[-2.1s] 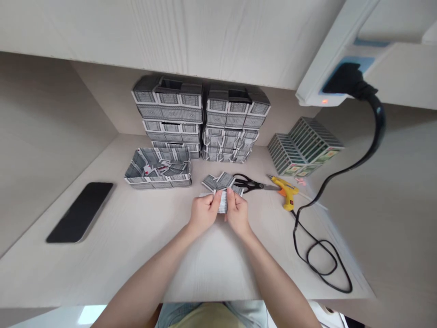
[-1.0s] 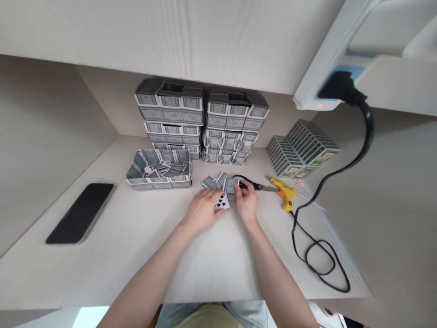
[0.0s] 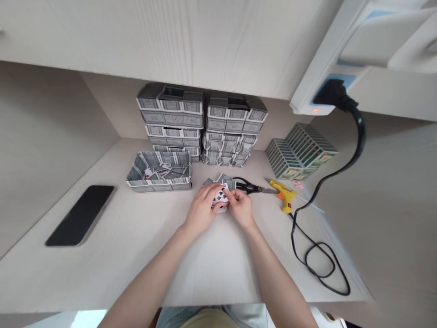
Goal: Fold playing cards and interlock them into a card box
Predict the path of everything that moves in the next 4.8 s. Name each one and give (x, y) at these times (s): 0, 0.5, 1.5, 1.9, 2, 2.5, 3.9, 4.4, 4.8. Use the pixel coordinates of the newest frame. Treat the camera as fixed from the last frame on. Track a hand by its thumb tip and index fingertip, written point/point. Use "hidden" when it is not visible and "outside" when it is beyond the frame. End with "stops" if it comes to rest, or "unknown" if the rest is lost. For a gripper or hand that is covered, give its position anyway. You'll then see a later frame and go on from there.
ten of spades playing card: (221, 194) (235, 182) (215, 190) (220, 194) (223, 194) (229, 190) (231, 190) stops
nine of spades playing card: hidden (219, 203) (207, 193) (212, 192) (214, 191) (218, 192) (220, 195) stops
left hand: (224, 202)/(224, 187) (222, 214)/(223, 187) (215, 192)/(207, 178) (220, 197)/(212, 181) (220, 197)/(212, 180) (212, 189)/(210, 185) (214, 193)/(212, 195) stops
right hand: (228, 191)/(228, 198) (246, 184)/(245, 188) (218, 203)/(215, 194) (219, 202)/(219, 198) (221, 200)/(220, 198) (225, 194)/(226, 193) (228, 194)/(226, 193) stops

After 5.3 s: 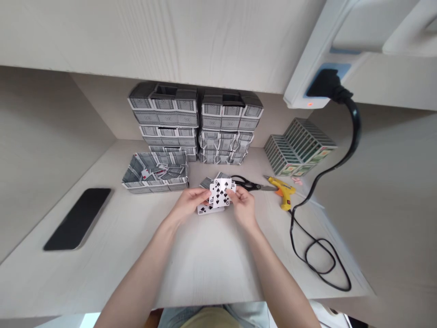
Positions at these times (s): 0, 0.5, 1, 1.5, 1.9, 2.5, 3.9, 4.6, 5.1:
left hand: (211, 194)/(214, 195) (218, 197)/(218, 192) (214, 194)/(214, 191) (213, 195)/(212, 194) (213, 194)/(212, 196) (209, 192)/(206, 204) (217, 197)/(213, 211) (211, 193)/(210, 197) (212, 194)/(211, 193)
right hand: (228, 191)/(227, 189) (227, 193)/(224, 191) (224, 193)/(223, 195) (222, 194)/(223, 196) (222, 195)/(223, 197) (220, 197)/(223, 199) (227, 192)/(227, 192) (225, 192)/(222, 190) (226, 193)/(222, 192)

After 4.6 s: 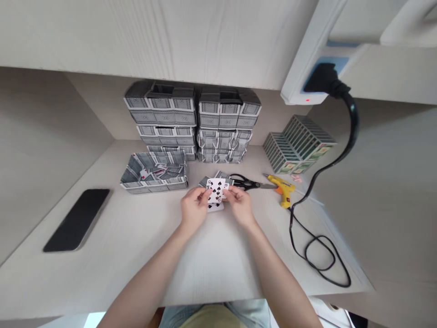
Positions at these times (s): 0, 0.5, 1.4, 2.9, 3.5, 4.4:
left hand: (210, 192)/(209, 196) (211, 193)/(211, 192) (219, 200)/(220, 196) (218, 199)/(220, 194) (219, 199)/(221, 200) (217, 196)/(215, 204)
right hand: (224, 191)/(221, 189) (225, 192)/(221, 191) (230, 192)/(227, 185) (226, 193)/(223, 190) (227, 194)/(225, 196) (226, 191)/(222, 199)

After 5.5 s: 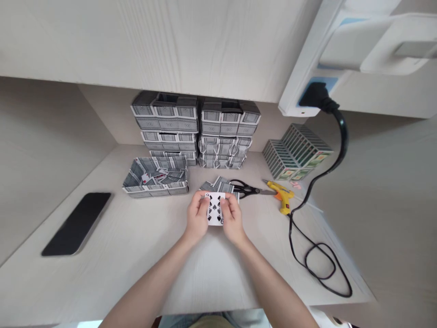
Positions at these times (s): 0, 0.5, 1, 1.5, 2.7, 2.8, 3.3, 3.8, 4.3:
nine of spades playing card: (216, 209) (216, 211) (216, 215) (217, 214) (216, 213) (217, 214) (217, 214) (213, 196) (214, 200)
left hand: (209, 199)/(209, 198) (209, 200)/(210, 200) (207, 201)/(211, 205) (213, 202)/(214, 198) (215, 204)/(218, 201) (215, 205)/(219, 201) (215, 206)/(217, 209) (214, 196)/(207, 196) (215, 198)/(210, 200)
right hand: (223, 201)/(219, 199) (224, 201)/(219, 200) (225, 204)/(222, 207) (223, 198)/(221, 200) (218, 203)/(218, 206) (218, 203)/(218, 207) (219, 205)/(223, 212) (223, 197)/(226, 199) (225, 196)/(224, 191)

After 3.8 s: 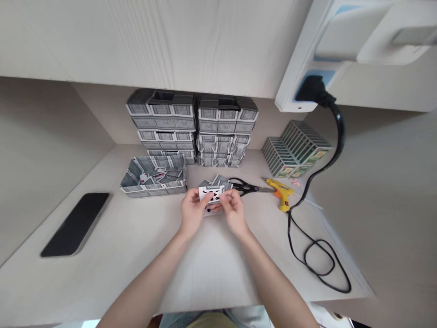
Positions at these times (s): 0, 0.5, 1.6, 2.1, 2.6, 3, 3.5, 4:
nine of spades playing card: (212, 195) (213, 198) (214, 204) (214, 204) (214, 205) (214, 206) (213, 209) (211, 212)
left hand: (212, 195)/(205, 195) (213, 196)/(208, 199) (207, 198)/(212, 197) (208, 199)/(213, 193) (209, 199)/(211, 197) (208, 200)/(212, 199) (207, 202)/(211, 202) (206, 203)/(208, 204)
right hand: (222, 195)/(224, 198) (223, 195)/(223, 190) (222, 198)/(220, 199) (222, 198)/(221, 200) (221, 198)/(219, 198) (220, 199)/(219, 198) (219, 201)/(220, 201) (221, 196)/(213, 201)

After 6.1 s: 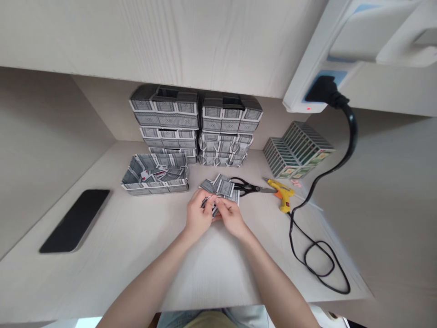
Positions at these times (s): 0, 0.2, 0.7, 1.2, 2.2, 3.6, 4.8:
nine of spades playing card: (212, 207) (213, 208) (212, 207) (211, 207) (210, 208) (219, 195) (217, 203)
left hand: (213, 198)/(213, 203) (213, 199)/(214, 204) (211, 193)/(214, 199) (212, 197)/(211, 205) (210, 192)/(211, 202) (212, 196)/(211, 184) (212, 196)/(218, 191)
right hand: (216, 200)/(210, 207) (216, 200)/(210, 208) (215, 201)/(213, 212) (216, 202)/(217, 216) (214, 204)/(211, 217) (224, 194)/(221, 189) (222, 197)/(218, 195)

